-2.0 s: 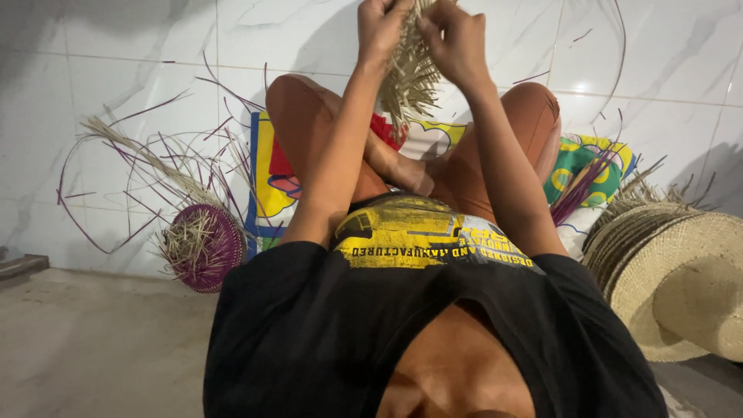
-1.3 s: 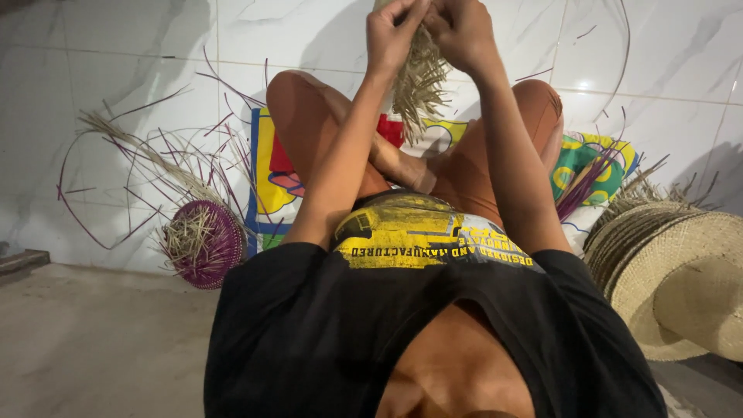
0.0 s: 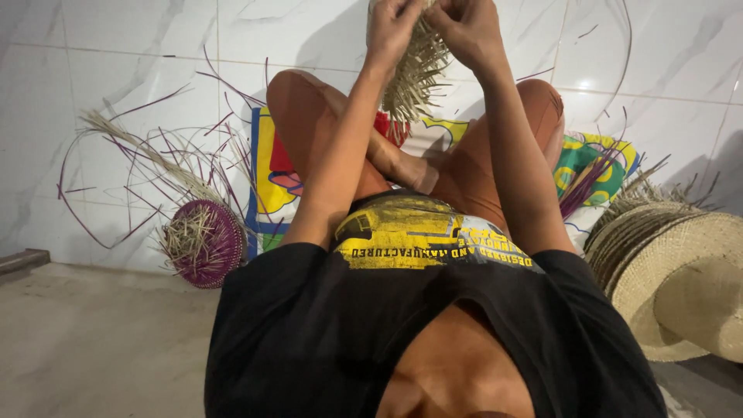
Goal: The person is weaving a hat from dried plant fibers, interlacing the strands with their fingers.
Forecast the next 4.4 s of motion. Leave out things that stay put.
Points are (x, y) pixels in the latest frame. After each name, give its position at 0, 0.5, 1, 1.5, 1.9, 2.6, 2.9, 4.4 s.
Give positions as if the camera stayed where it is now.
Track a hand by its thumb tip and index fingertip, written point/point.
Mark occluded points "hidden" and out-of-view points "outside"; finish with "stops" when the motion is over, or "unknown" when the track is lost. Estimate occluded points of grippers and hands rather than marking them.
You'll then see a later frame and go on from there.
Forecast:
left hand: outside/(427, 10) outside/(413, 7) (422, 6)/(427, 5) (417, 7)/(422, 11) (419, 8)/(417, 23) (422, 12)/(426, 7) (424, 8)/(427, 8) (428, 19)/(430, 12)
right hand: (431, 15)/(434, 22) (440, 22)/(441, 10) (432, 23)/(435, 32) (422, 21)/(429, 29) (434, 38)/(432, 30) (429, 26)/(436, 34) (445, 33)/(440, 36) (429, 42)/(437, 44)

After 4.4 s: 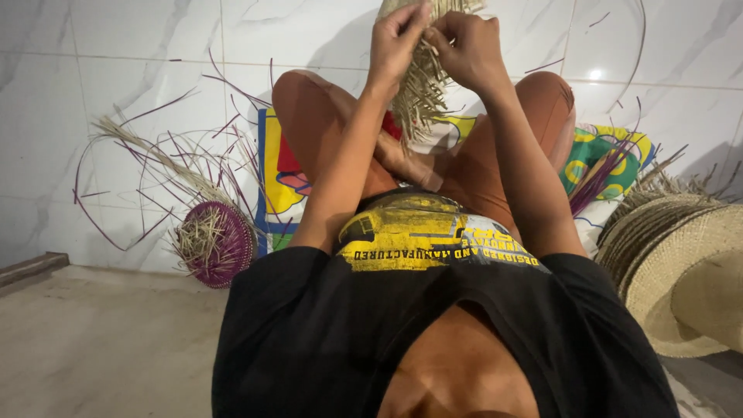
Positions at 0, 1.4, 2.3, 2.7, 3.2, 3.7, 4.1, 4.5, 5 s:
left hand: (428, 15)/(431, 7) (425, 20)/(426, 17) (429, 22)/(430, 18) (416, 12)/(426, 7) (429, 19)/(427, 14) (415, 12)/(422, 10) (438, 9)/(440, 5) (413, 4)/outside outside
right hand: (431, 38)/(439, 40) (435, 49)/(436, 51) (443, 48)/(446, 42) (435, 25)/(446, 36) (443, 40)/(443, 43) (437, 22)/(447, 35) (442, 28)/(442, 31) (436, 25)/(439, 27) (446, 18)/(446, 29)

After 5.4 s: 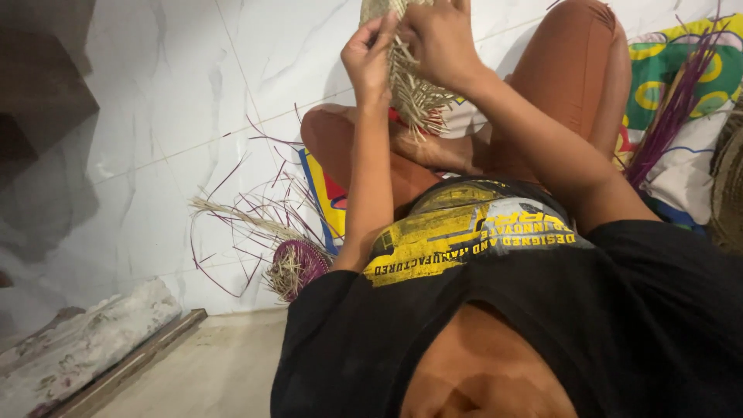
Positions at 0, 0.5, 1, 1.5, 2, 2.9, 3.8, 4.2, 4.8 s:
unfinished woven straw hat: (406, 60) (407, 59) (408, 60) (415, 61) (410, 67) (410, 68) (430, 67) (421, 66) (416, 66)
left hand: (393, 21)/(391, 17) (374, 20)/(387, 13) (386, 23)/(386, 19) (397, 31)/(399, 26) (380, 31)/(395, 23) (394, 36)/(390, 26) (415, 32)/(398, 7) (413, 31)/(387, 5) (377, 27)/(375, 8)
right hand: (412, 35)/(415, 42) (403, 36)/(414, 48) (412, 35)/(412, 38) (416, 39)/(415, 38) (402, 49)/(411, 44) (411, 49)/(408, 45) (437, 45)/(434, 37) (427, 44)/(431, 40) (418, 46)/(427, 52)

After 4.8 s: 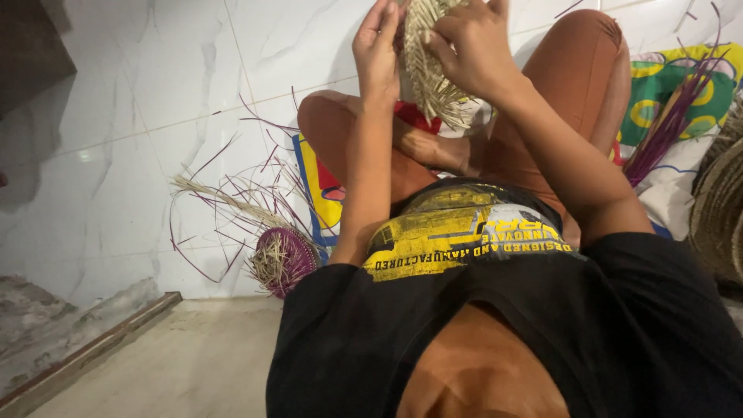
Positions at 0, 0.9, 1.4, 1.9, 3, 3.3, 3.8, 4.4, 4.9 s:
left hand: (393, 13)/outside (413, 30)/(390, 1) (409, 21)/outside (412, 21)/outside (416, 31)/(391, 6) (408, 23)/(394, 4) (414, 28)/(394, 3) (419, 26)/(410, 8) (406, 22)/(400, 7)
right hand: (435, 38)/(444, 45) (425, 36)/(431, 34) (432, 28)/(437, 27) (422, 36)/(431, 35) (432, 39)/(433, 41) (433, 40)/(436, 33) stops

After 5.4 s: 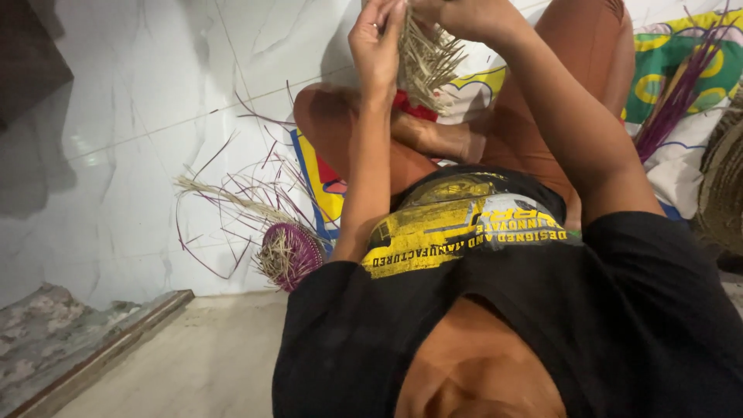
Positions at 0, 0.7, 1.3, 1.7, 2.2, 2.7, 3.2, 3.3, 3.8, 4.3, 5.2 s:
unfinished woven straw hat: (425, 49) (415, 47) (415, 52) (410, 47) (410, 51) (417, 53) (417, 49) stops
left hand: (401, 9)/outside (388, 1)/outside (404, 10)/outside (386, 2)/outside (392, 9)/outside (400, 8)/outside (380, 3)/outside (379, 5)/outside (394, 12)/outside (401, 21)/(402, 15) outside
right hand: (414, 8)/(427, 15) (434, 24)/(422, 16) (419, 13)/(423, 14) (420, 18)/(417, 9) (417, 22)/(420, 23) (416, 10)/(420, 13) (418, 4)/(424, 6) (417, 7)/(423, 10) (420, 26)/(421, 23) (403, 24)/(415, 23) outside

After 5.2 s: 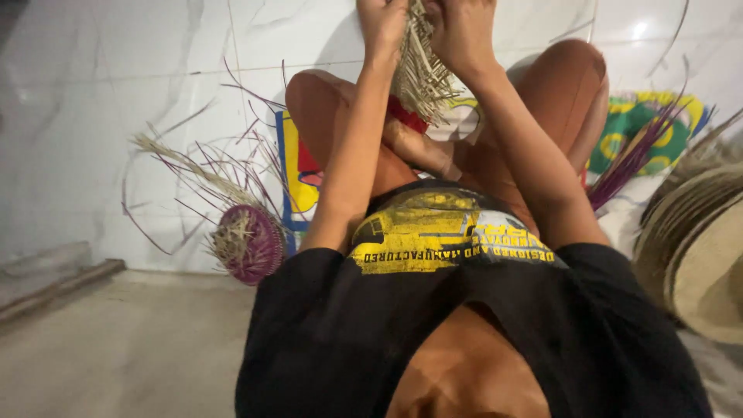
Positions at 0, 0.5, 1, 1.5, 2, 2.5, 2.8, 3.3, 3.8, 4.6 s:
left hand: outside outside outside outside outside outside outside outside (409, 1)/outside (411, 2)/outside
right hand: (436, 11)/(435, 11) (427, 11)/(430, 15) (423, 16)/(421, 13) (413, 14)/(424, 17) (442, 10)/(438, 6) (424, 16)/(422, 16) (425, 12)/(425, 5) outside (428, 28)/(420, 27) (421, 19)/(426, 22)

